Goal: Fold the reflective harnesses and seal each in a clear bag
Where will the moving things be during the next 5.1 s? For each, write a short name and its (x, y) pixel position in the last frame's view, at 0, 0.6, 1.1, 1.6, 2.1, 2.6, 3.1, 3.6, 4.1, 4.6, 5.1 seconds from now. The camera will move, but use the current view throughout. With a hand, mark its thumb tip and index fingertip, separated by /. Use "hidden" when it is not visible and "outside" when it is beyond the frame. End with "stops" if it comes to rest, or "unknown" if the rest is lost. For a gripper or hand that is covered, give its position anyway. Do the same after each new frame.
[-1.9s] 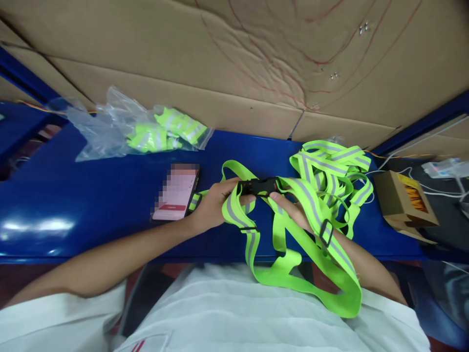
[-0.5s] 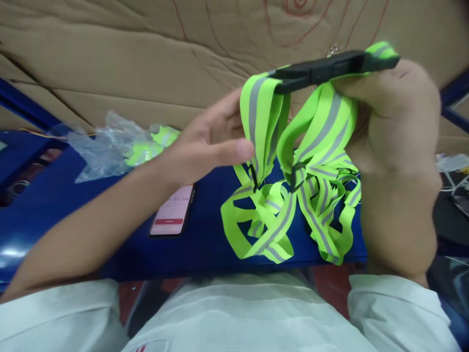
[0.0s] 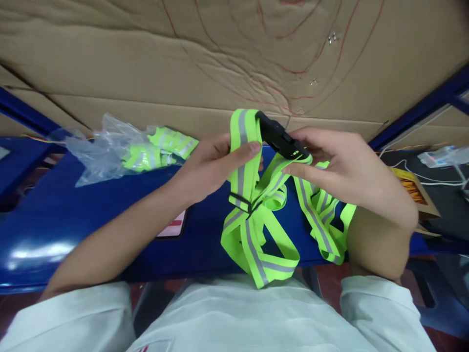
neon green reflective harness: (262, 191) (257, 204) (257, 203) (264, 196) (267, 198) (266, 204) (264, 214) (267, 209) (278, 206) (268, 204) (262, 204)
left hand: (264, 144)/(260, 159) (274, 176)/(271, 166) (276, 177)/(275, 161) (284, 196)/(276, 175) (283, 212)/(275, 202) (280, 220)/(278, 220) (274, 236)/(275, 239) (278, 239)/(287, 211) (286, 236)/(288, 218) (279, 219)/(277, 211) (274, 215)/(276, 204)
right hand: (282, 167)/(277, 148) (283, 197)/(267, 161) (265, 163)/(256, 138) (268, 143)/(274, 169) (274, 142)/(279, 169) (267, 161)/(269, 164) (263, 241)/(252, 214) (270, 197)/(288, 209) (287, 185)/(308, 199) (278, 184)/(266, 180) (260, 195)/(263, 188)

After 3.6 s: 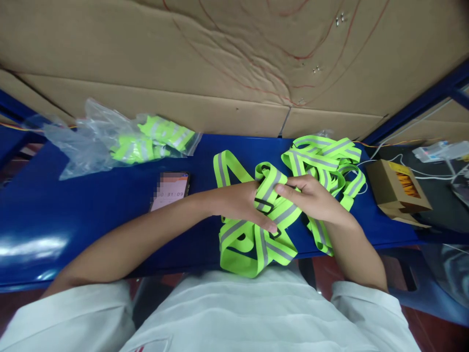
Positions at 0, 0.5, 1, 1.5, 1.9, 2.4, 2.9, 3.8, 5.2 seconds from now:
neon green reflective harness: (267, 203) (278, 200) (269, 198) (261, 198) (262, 201) (269, 196) (276, 200) (267, 192) (287, 177)
left hand: (278, 233)/(287, 205) (286, 230)/(288, 212) (280, 213)/(276, 205) (274, 209)/(275, 198) (273, 216)/(276, 205) (272, 220)/(270, 208) (273, 227)/(273, 220) (274, 219)/(277, 200) (278, 195)/(275, 176)
right hand: (271, 190)/(288, 203) (289, 178)/(308, 193) (279, 177)/(266, 174) (260, 189)/(262, 182) (258, 188)/(260, 181) (279, 176)/(285, 181) (279, 173)/(270, 169) (264, 195)/(264, 171) (301, 152)/(293, 153)

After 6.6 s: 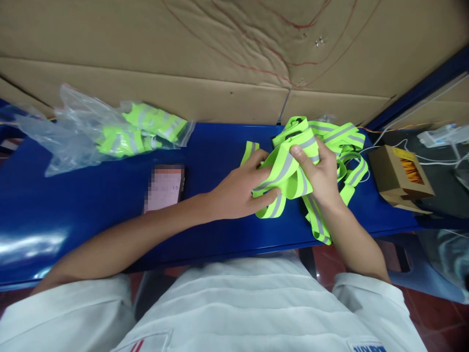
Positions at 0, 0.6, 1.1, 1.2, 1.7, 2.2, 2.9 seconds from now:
neon green reflective harness: (289, 164) (286, 163) (287, 168) (288, 166) (286, 152) (324, 111) (371, 107)
left hand: (279, 193)/(281, 182) (274, 190)/(273, 185) (276, 186)/(266, 171) (278, 183)/(265, 163) (286, 205)/(281, 111) (243, 123)/(272, 156) (263, 163)/(254, 148)
right hand: (290, 146)/(291, 144) (290, 146)/(290, 145) (300, 144)/(295, 143) (303, 145)/(298, 142) (287, 148)/(284, 142) (341, 68)/(323, 72) (420, 28)/(361, 50)

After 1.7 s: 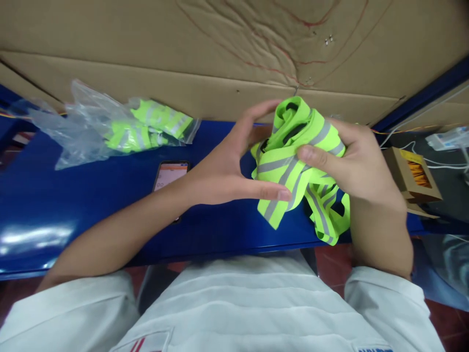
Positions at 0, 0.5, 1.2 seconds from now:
neon green reflective harness: (295, 152) (335, 111) (383, 108)
left hand: (293, 204)/(290, 110) (253, 121)/(279, 155) (269, 163)/(261, 147)
right hand: (295, 147)/(292, 142) (356, 67)/(334, 72) (438, 27)/(376, 50)

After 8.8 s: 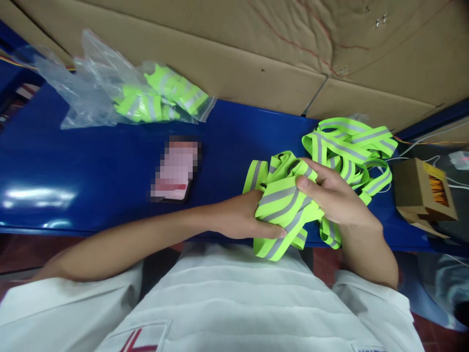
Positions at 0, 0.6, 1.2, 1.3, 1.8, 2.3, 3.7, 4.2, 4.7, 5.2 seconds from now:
neon green reflective harness: (282, 200) (271, 194) (291, 188) (290, 184) (282, 190) (279, 189) (293, 169) (295, 162) (294, 163) (290, 153)
left hand: (288, 236)/(288, 221) (284, 218)/(286, 196) (274, 166)/(291, 190) (282, 182)/(285, 185) (281, 221)/(287, 196) (284, 222)/(285, 207) (284, 212)/(278, 191) (282, 199)/(271, 200) (285, 209)/(278, 194) (273, 193)/(269, 190)
right hand: (290, 181)/(279, 168) (263, 211)/(271, 156) (282, 189)/(296, 136) (284, 187)/(298, 135) (273, 202)/(279, 148) (274, 195)/(284, 147) (294, 165)/(304, 131) (301, 163)/(296, 139) (301, 163)/(289, 144) (304, 165)/(312, 129)

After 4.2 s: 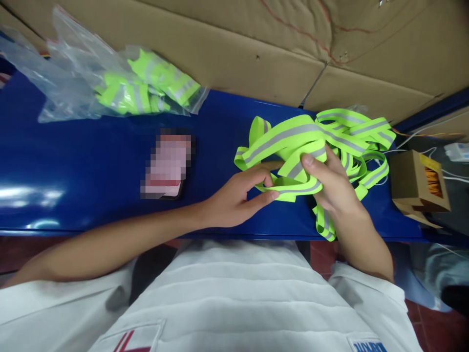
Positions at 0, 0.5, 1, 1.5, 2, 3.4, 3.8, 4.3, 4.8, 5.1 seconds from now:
neon green reflective harness: (292, 154) (291, 156) (286, 145) (286, 155) (289, 158) (282, 168) (283, 161) (278, 166) (274, 173) (267, 165)
left hand: (279, 193)/(267, 194) (282, 204)/(275, 189) (269, 187)/(265, 184) (267, 187)/(269, 185) (271, 193)/(265, 192) (271, 188)/(262, 192) (268, 183)/(257, 152) (273, 195)/(256, 188) (273, 202)/(270, 192) (273, 188)/(267, 186)
right hand: (298, 155)/(293, 131) (298, 155)/(286, 136) (301, 158)/(310, 119) (288, 165)/(306, 121) (301, 165)/(299, 126) (269, 189)/(276, 143) (296, 162)/(273, 161) (295, 168)/(266, 161) unknown

